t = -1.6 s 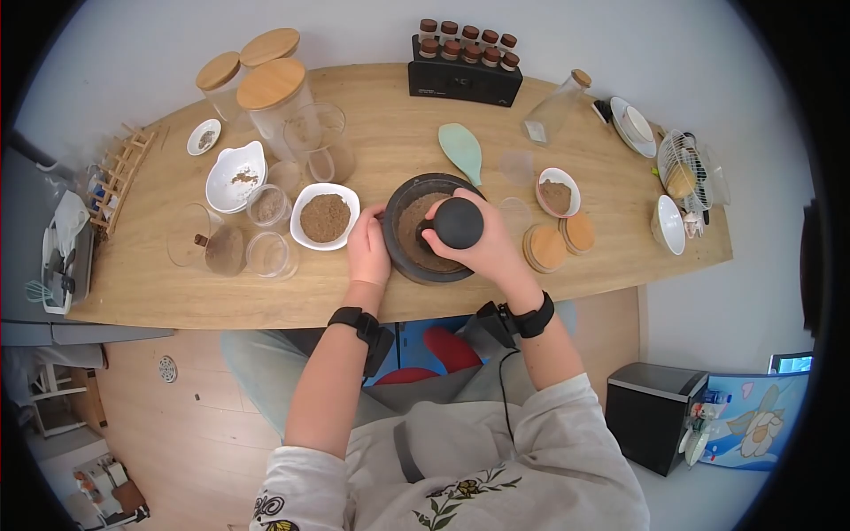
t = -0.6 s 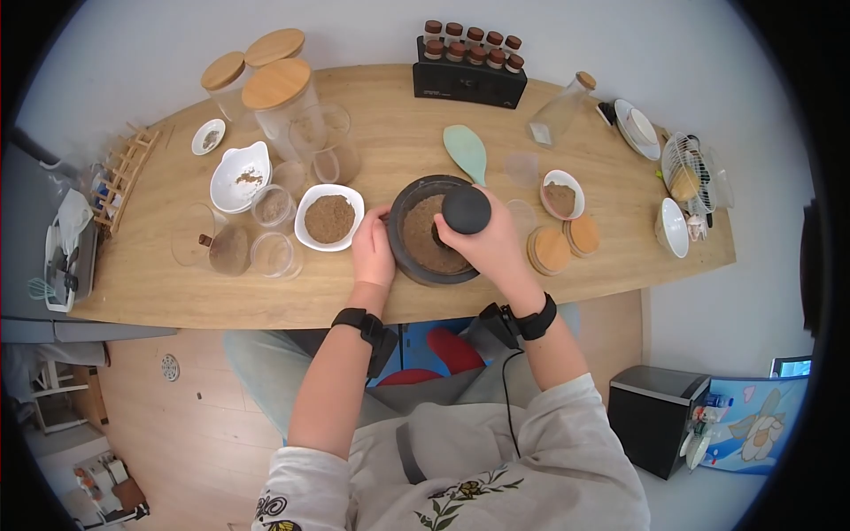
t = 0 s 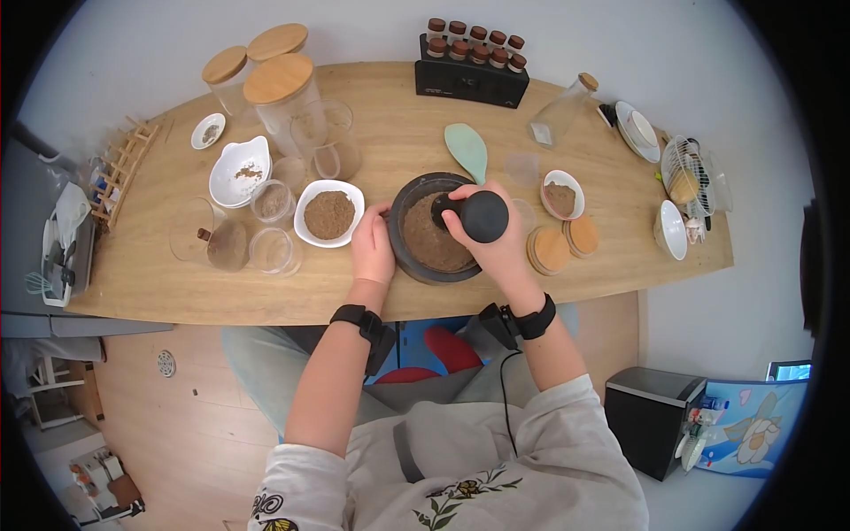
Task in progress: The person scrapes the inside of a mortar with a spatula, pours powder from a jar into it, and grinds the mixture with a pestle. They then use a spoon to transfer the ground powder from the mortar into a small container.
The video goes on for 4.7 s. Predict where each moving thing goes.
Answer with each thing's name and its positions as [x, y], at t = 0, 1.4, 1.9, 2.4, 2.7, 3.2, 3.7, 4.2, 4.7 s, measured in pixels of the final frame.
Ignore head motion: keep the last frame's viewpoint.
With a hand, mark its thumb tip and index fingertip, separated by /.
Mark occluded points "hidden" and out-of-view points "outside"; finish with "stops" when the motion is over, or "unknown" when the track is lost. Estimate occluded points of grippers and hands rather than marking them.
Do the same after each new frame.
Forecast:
black pestle: [471, 215] [452, 225] [457, 223] [463, 228] [473, 222] [468, 226] [459, 231] [460, 218] [466, 216]
right hand: [442, 219]/[458, 200] [434, 237]/[441, 215] [435, 236]/[443, 212] [439, 243]/[444, 218] [450, 228]/[460, 212] [445, 231]/[463, 214] [438, 237]/[454, 217] [434, 228]/[455, 207] [440, 225]/[458, 205]

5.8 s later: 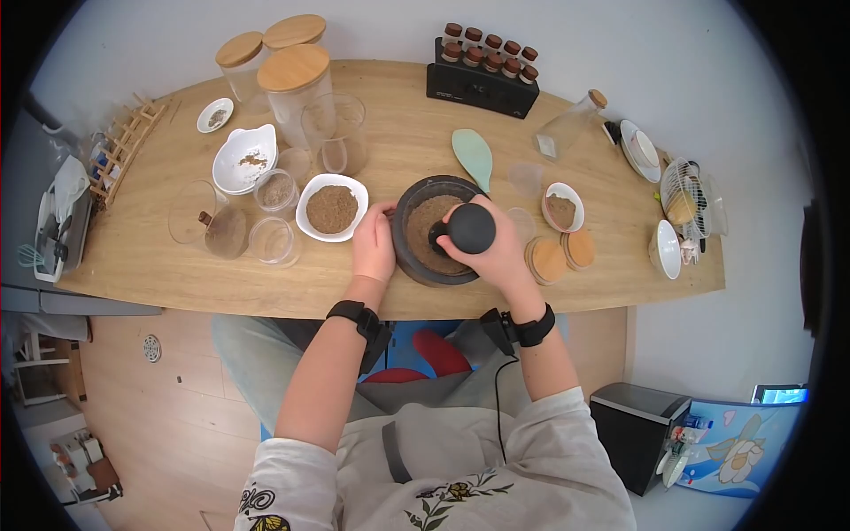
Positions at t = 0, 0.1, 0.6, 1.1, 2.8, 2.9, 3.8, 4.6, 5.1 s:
black pestle: [464, 231] [463, 232] [460, 220] [448, 202] [468, 214] [469, 216] [456, 223] stops
right hand: [443, 240]/[464, 221] [439, 242]/[461, 222] [433, 232]/[454, 207] [429, 211]/[443, 195] [445, 218]/[459, 202] [446, 221]/[459, 204] [442, 231]/[454, 211] [447, 233]/[461, 212] [439, 234]/[458, 210]

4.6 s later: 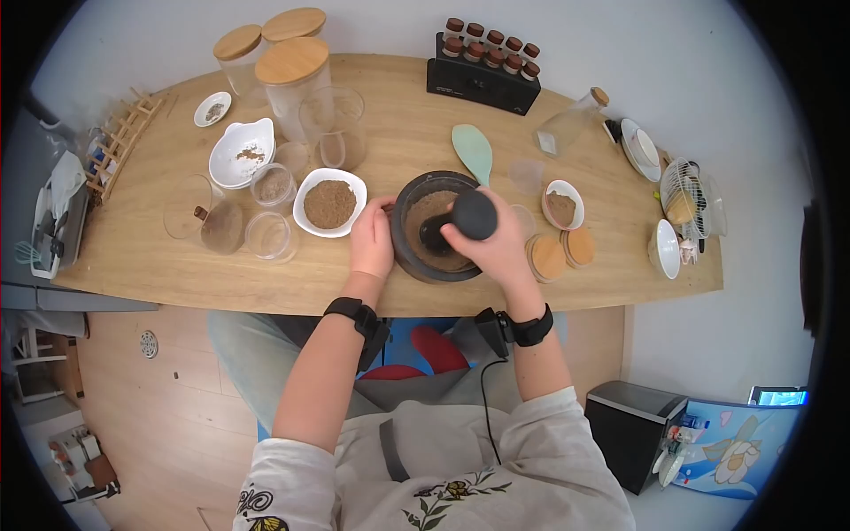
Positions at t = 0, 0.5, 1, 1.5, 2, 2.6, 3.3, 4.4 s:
black pestle: [464, 220] [458, 221] [480, 214] [493, 210] [489, 216] [468, 224] [466, 215] [498, 218]
right hand: [447, 229]/[461, 209] [439, 230]/[458, 206] [462, 212]/[482, 196] [473, 205]/[493, 201] [463, 213]/[487, 204] [444, 228]/[473, 207] [446, 218]/[470, 204] [484, 213]/[503, 203]

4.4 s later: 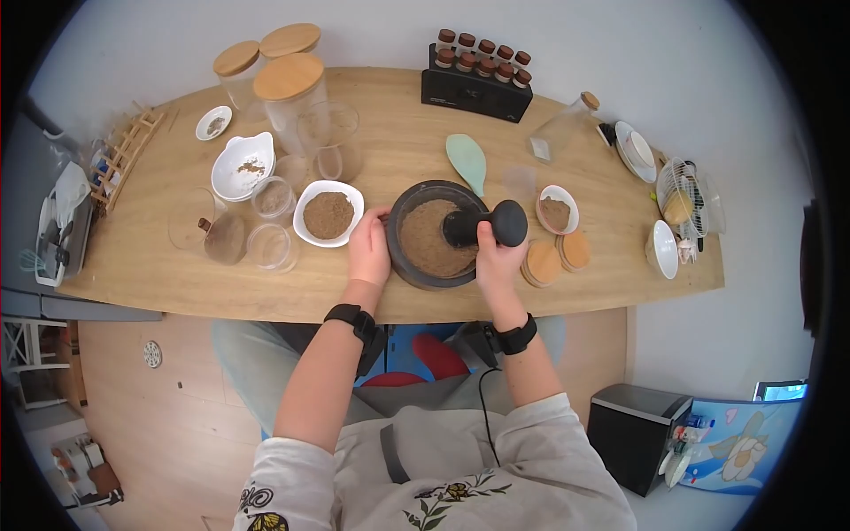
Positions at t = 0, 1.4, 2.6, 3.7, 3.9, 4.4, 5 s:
black pestle: [490, 224] [465, 225] [454, 221] [453, 235] [463, 235] stops
right hand: [475, 220]/[494, 210] [448, 228]/[465, 211] [432, 224]/[450, 207] [434, 236]/[444, 226] [435, 232]/[450, 223] [438, 236]/[449, 223] [439, 248]/[446, 226]

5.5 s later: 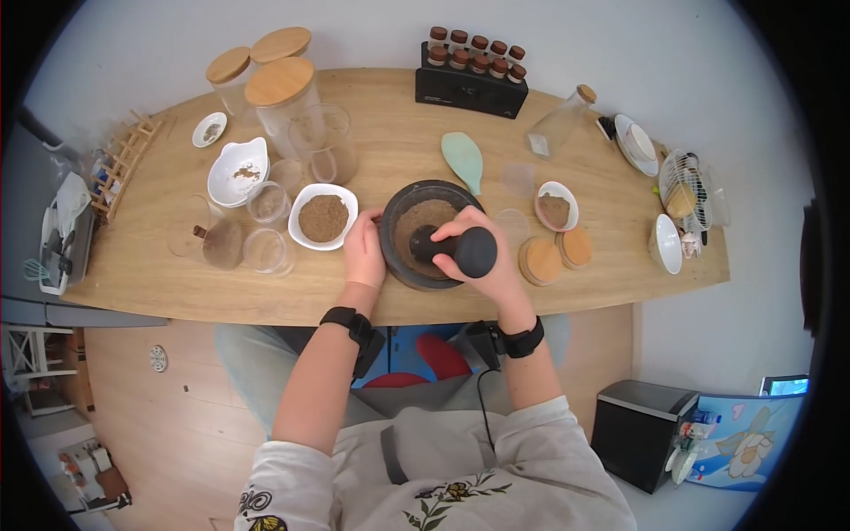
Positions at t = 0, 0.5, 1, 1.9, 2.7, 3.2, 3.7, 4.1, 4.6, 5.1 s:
black pestle: [460, 248] [450, 251] [460, 242] [455, 246] [467, 253] [451, 257] [487, 246] [470, 253] [473, 252] [482, 256]
right hand: [434, 260]/[440, 240] [432, 261]/[438, 240] [435, 247]/[447, 232] [434, 246]/[446, 231] [445, 245]/[459, 239] [432, 252]/[446, 243] [461, 236]/[474, 233] [444, 246]/[461, 237] [448, 245]/[466, 236] [448, 245]/[472, 237]

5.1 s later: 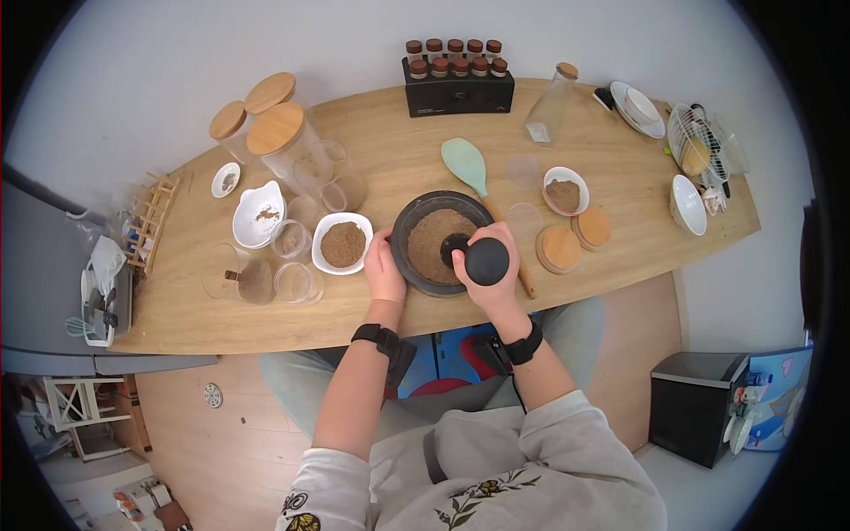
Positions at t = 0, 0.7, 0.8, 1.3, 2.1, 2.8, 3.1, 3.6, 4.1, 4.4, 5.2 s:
black pestle: [478, 258] [486, 248] [484, 243] [359, 183] [241, 207] [268, 212] stops
red spatula: [239, 277] [239, 277] [239, 277] [239, 277] [239, 277] [239, 277] [239, 277] [239, 277] [239, 277] [234, 282] [450, 226]
left hand: [382, 239]/[395, 231] [382, 240]/[395, 231] [381, 241]/[393, 232] [385, 242]/[396, 231] [407, 244]/[406, 228] [405, 244]/[406, 234] [409, 244]/[408, 234] [386, 241]/[388, 228] [395, 236]/[400, 226] [384, 239]/[396, 226] [382, 242]/[393, 231]
right hand: [453, 252]/[473, 240] [467, 238]/[486, 229] [465, 232]/[484, 223] [337, 199]/[363, 163] [226, 202]/[238, 195] [267, 198]/[282, 195] [268, 204]/[288, 198] [300, 257]/[306, 238] [237, 305]/[237, 268] [226, 283]/[232, 274] [491, 227]/[482, 218]

